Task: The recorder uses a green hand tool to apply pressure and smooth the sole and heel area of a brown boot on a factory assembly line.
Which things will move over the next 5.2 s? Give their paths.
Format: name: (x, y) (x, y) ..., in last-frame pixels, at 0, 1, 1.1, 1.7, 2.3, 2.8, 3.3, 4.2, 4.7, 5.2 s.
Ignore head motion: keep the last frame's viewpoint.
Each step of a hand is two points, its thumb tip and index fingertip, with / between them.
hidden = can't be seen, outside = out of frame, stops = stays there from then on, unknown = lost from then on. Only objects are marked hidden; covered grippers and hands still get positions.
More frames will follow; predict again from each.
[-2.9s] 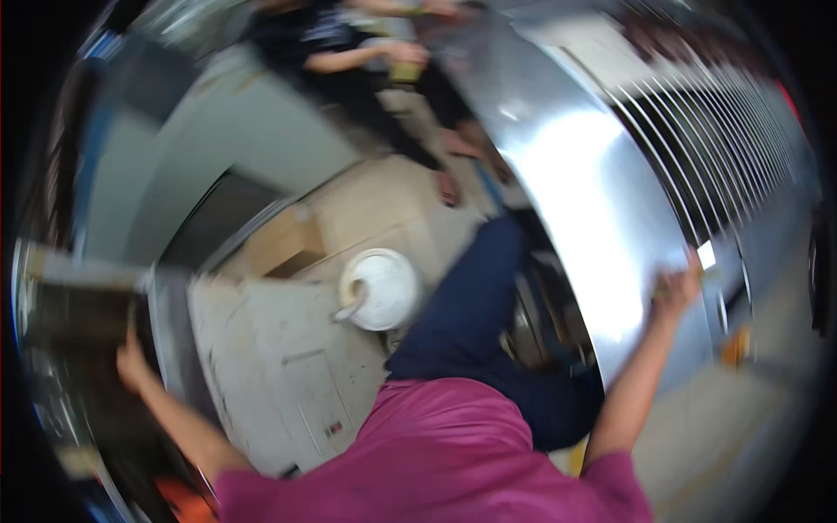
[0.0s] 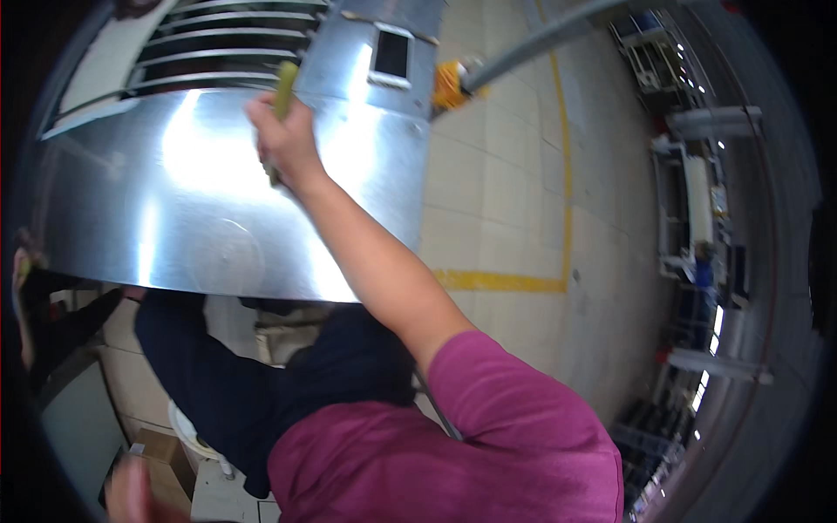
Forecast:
green hand tool: (282, 107) (320, 123) (316, 123) (312, 124) (311, 121) (312, 121) (314, 126) (317, 129) (257, 152) (227, 166)
right hand: (245, 109)/(251, 113) (296, 103)/(297, 108) (292, 105)/(292, 110) (288, 108)/(289, 113) (287, 104)/(290, 110) (288, 103)/(290, 109) (290, 106)/(293, 112) (324, 92)/(295, 107) (244, 147)/(243, 140) (208, 195)/(200, 172)

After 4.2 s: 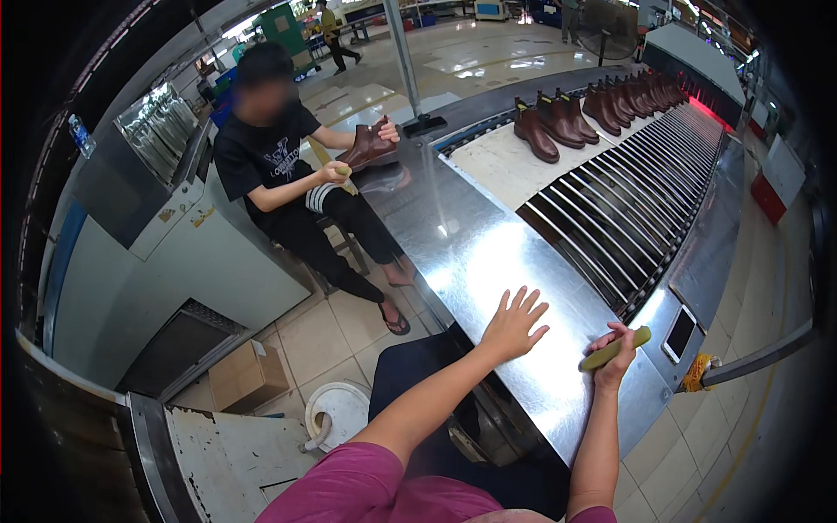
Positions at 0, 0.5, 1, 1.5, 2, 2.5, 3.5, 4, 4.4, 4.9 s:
green hand tool: (615, 349) (579, 336) (560, 329) (564, 328) (561, 320) stops
left hand: (546, 328)/(545, 304) (548, 331)/(549, 301) (538, 331)/(545, 302) (532, 328)/(544, 302) (531, 322)/(540, 301) (528, 324)/(539, 299) (532, 327)/(540, 307) (529, 321)/(538, 302) (529, 321)/(537, 304) (534, 328)/(543, 306)
right hand: (633, 331)/(611, 325) (577, 328)/(574, 320) (538, 334)/(541, 315) (548, 326)/(546, 325) (547, 328)/(550, 305) (543, 331)/(545, 313) (540, 330)/(541, 321) (544, 329)/(545, 308) (546, 323)/(544, 310) (541, 326)/(542, 316)

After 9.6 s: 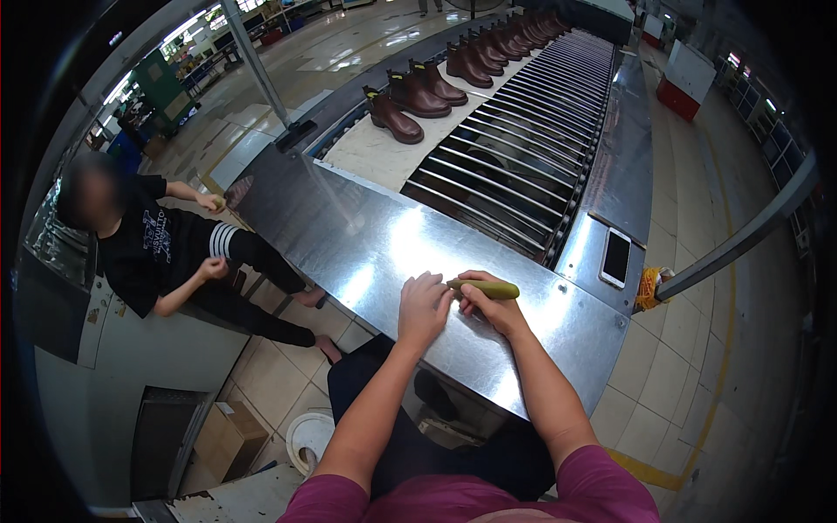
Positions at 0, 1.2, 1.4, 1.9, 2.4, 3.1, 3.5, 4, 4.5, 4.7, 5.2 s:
right hand: (463, 290)/(457, 280) (463, 292)/(463, 274) (477, 285)/(474, 262) (469, 291)/(466, 280) (464, 300)/(456, 288) (476, 280)/(472, 266) (471, 286)/(467, 280) (474, 280)/(470, 272) (469, 285)/(464, 278) (463, 292)/(458, 281) (455, 304)/(453, 284)

